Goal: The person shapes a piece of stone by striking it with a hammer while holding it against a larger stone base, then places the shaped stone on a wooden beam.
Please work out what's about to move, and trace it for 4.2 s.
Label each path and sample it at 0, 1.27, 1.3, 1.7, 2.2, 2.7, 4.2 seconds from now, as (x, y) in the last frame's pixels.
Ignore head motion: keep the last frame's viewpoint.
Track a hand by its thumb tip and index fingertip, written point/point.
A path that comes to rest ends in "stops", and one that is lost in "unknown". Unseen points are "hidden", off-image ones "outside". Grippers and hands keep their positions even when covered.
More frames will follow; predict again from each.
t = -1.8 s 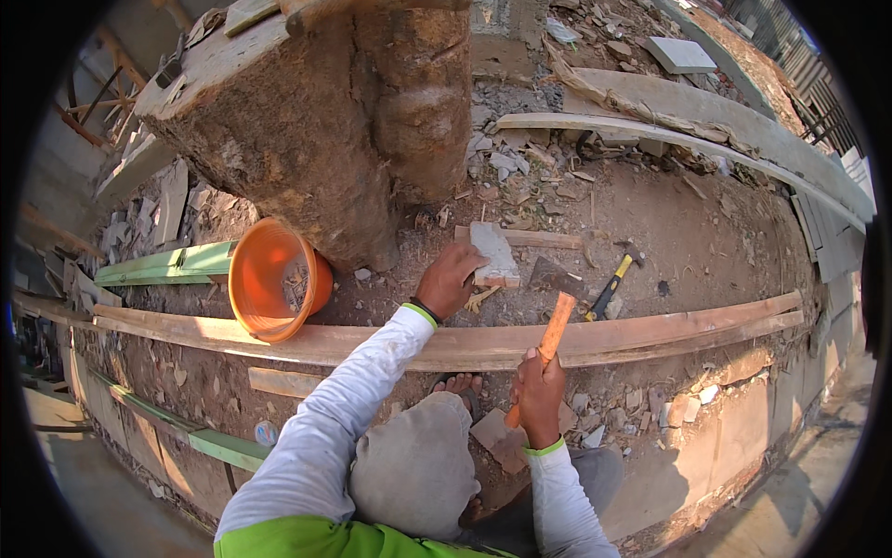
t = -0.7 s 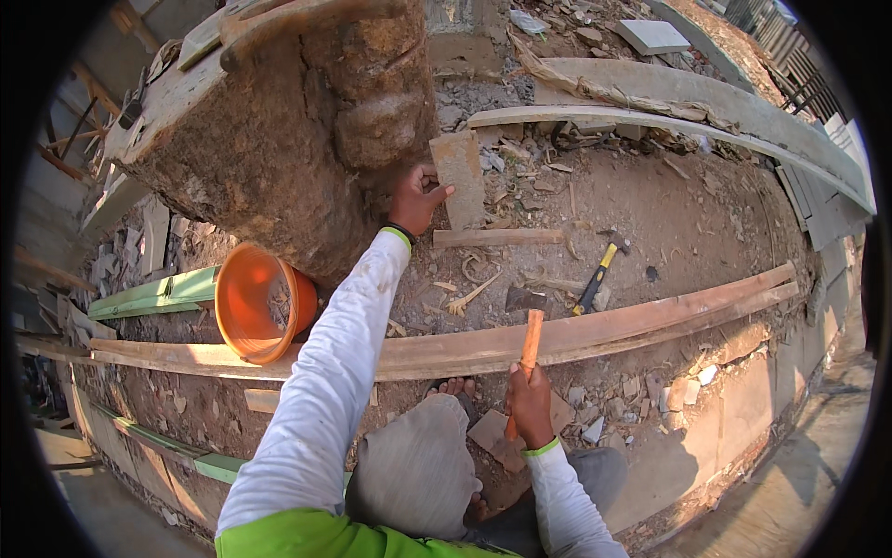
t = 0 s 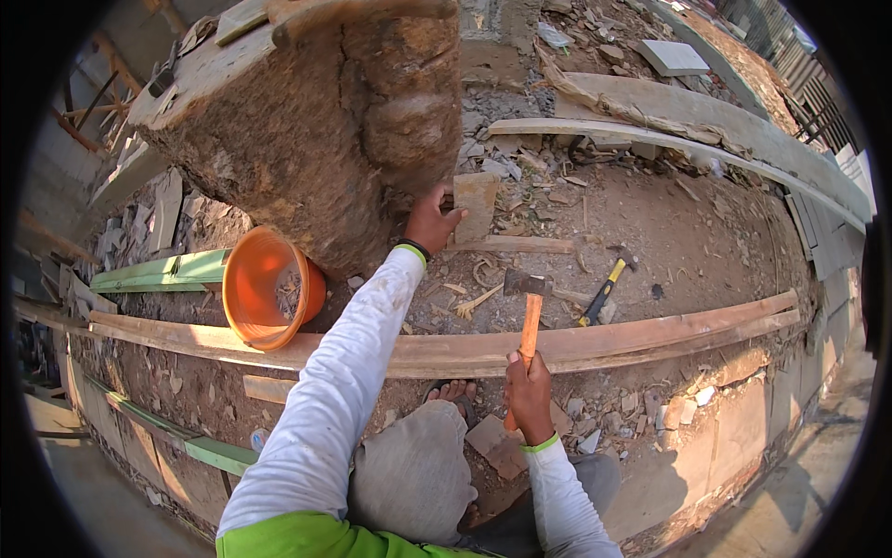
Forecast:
hatchet with orange handle: (530, 332) (526, 256) (527, 255) (527, 242) (534, 236) (519, 271) (627, 280)
right hand: (512, 354)/(515, 364) (513, 264)/(510, 285) (515, 264)/(508, 287) (510, 266)/(519, 273) (515, 257)/(521, 275) (506, 275)/(499, 295) (546, 275)/(536, 283)

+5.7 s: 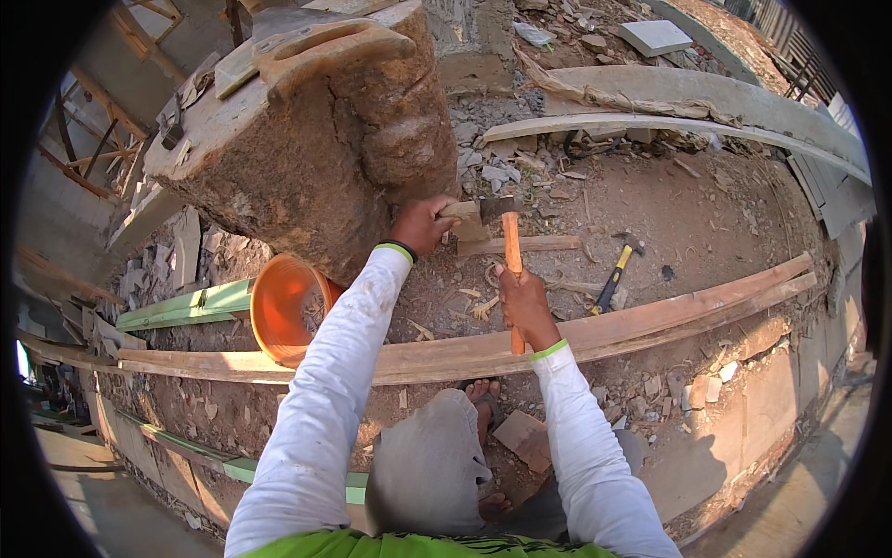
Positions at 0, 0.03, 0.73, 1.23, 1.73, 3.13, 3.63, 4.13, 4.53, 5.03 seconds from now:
hatchet with orange handle: (511, 255) (509, 254) (512, 254) (517, 264) (652, 277) (514, 260) (511, 262) (600, 200) (515, 265) (509, 259)
left hand: (457, 224)/(457, 207) (454, 227)/(454, 211) (459, 224)/(458, 206) (472, 222)/(472, 205) (459, 219)/(457, 204) (458, 217)/(457, 202) (468, 216)/(468, 200) (454, 212)/(454, 196) (461, 213)/(459, 197) (466, 205)/(466, 189)
right hand: (499, 269)/(506, 286) (497, 271)/(504, 289) (499, 273)/(504, 287) (504, 279)/(514, 293) (596, 257)/(567, 266) (506, 265)/(499, 282) (501, 289)/(510, 294) (556, 228)/(541, 237) (507, 270)/(505, 288) (504, 278)/(510, 295)

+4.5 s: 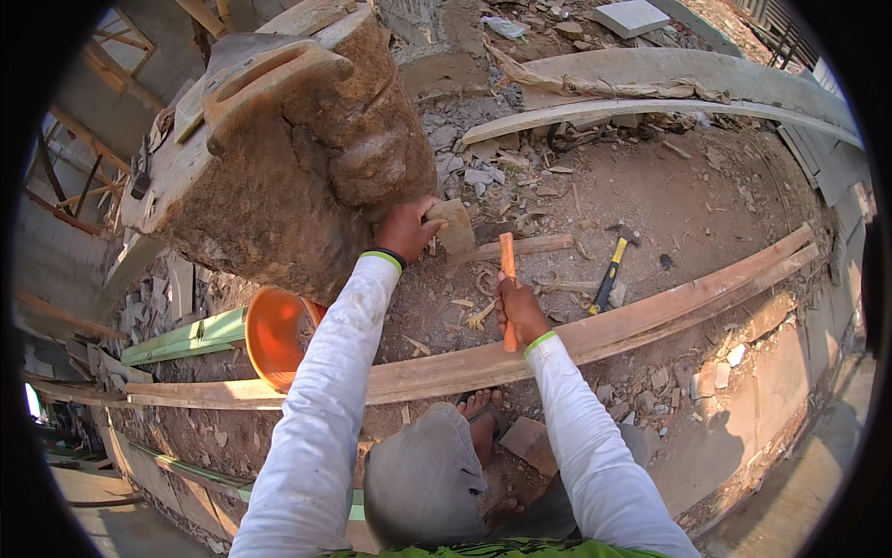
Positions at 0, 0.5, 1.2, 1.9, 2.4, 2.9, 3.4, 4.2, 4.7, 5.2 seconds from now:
hatchet with orange handle: (507, 269) (500, 264) (521, 266) (510, 252) (503, 255) (654, 181) (518, 252) (577, 147) (523, 203) (518, 223)
left hand: (445, 222)/(442, 206) (450, 213)/(449, 197) (457, 214)/(452, 197) (445, 213)/(442, 197) (456, 195)/(451, 179) (438, 210)/(430, 196) (452, 210)/(449, 194) (440, 208)/(435, 194) (445, 204)/(440, 190) (451, 205)/(443, 192)
right hand: (500, 275)/(499, 293) (497, 285)/(504, 300) (512, 275)/(516, 290) (506, 260)/(508, 282) (502, 258)/(509, 273) (579, 193)/(552, 206) (515, 258)/(519, 273) (561, 168)/(548, 194) (513, 225)/(516, 242) (512, 235)/(516, 252)

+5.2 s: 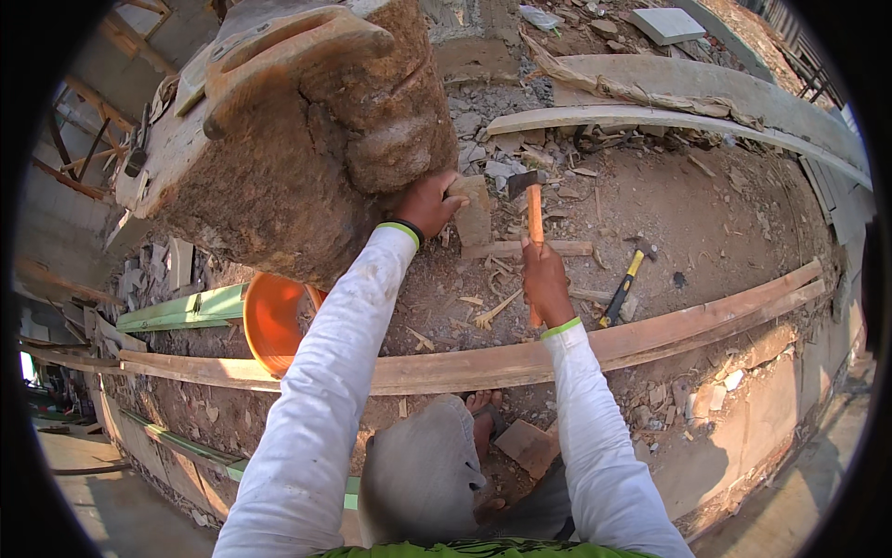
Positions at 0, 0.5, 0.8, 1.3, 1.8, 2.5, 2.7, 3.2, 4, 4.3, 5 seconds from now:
short whitish wooden board: (472, 212) (474, 209) (477, 208) (476, 209) (490, 208) (452, 258) (461, 295) (454, 266) (479, 218) (482, 218) (487, 214)
hatchet with orange handle: (535, 227) (526, 235) (592, 218) (558, 225) (522, 256) (524, 267) (541, 268) (536, 279) (585, 216) (530, 233) (524, 257)
left hand: (467, 202)/(459, 187) (468, 193)/(459, 179) (470, 195)/(460, 183) (470, 196)/(462, 180) (484, 200)/(478, 182) (436, 275)/(440, 254) (433, 344)/(447, 323) (452, 278)/(445, 255) (473, 207)/(470, 191) (476, 206)/(476, 191) (475, 200)/(478, 181)
right hand: (528, 239)/(530, 256) (515, 244)/(519, 261) (562, 228)/(548, 241) (537, 240)/(536, 256) (526, 256)/(531, 273) (518, 264)/(518, 283) (535, 269)/(531, 286) (530, 289)/(532, 298) (552, 235)/(553, 239) (518, 247)/(522, 257) (519, 266)/(524, 277)

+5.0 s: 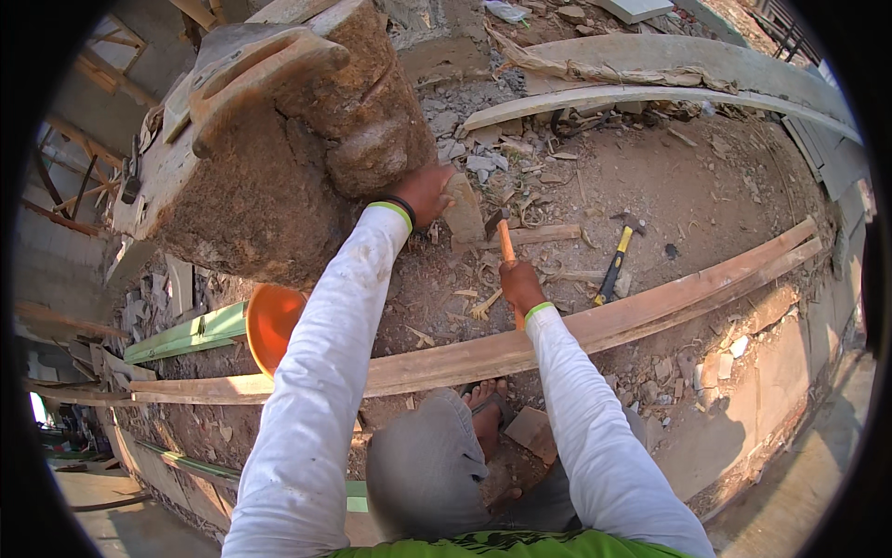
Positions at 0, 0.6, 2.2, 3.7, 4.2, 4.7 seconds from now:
short whitish wooden board: (463, 209) (423, 249) (422, 391) outside (243, 498) (241, 491)
hatchet with orange handle: (506, 247) (525, 267) (514, 292) (514, 292) hidden hidden
left hand: (450, 197)/(450, 178) (402, 268)/(396, 251) (430, 411)/(432, 412) outside (271, 553)/(283, 551) (244, 540)/(255, 537)
right hand: (502, 256)/(509, 267) (517, 268)/(518, 280) (750, 350)/(749, 339) outside (273, 511)/(256, 482) (267, 497)/(250, 476)

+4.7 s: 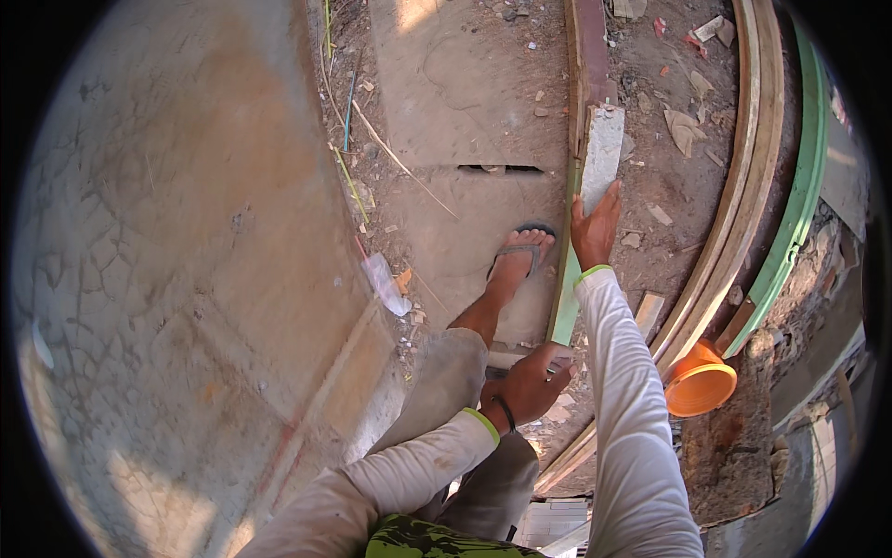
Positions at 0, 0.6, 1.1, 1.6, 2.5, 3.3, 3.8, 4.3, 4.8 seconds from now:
short green wooden beam: (569, 279) (571, 276) (575, 270) (581, 233) (576, 241) (570, 244) (563, 225) stops
left hand: (575, 370)/(569, 354) (557, 358)/(550, 339) (552, 189)/(534, 166) (591, 218)/(570, 155) (582, 201)/(575, 158) (577, 193)/(568, 152) (576, 190)/(570, 155) (571, 180)/(569, 154) (585, 176)/(573, 144)
right hand: (577, 197)/(620, 178) (574, 266)/(605, 257) (564, 270)/(604, 256) (560, 273)/(588, 265) (555, 273)/(582, 266) (576, 244)/(616, 233) (575, 203)/(609, 190) stops

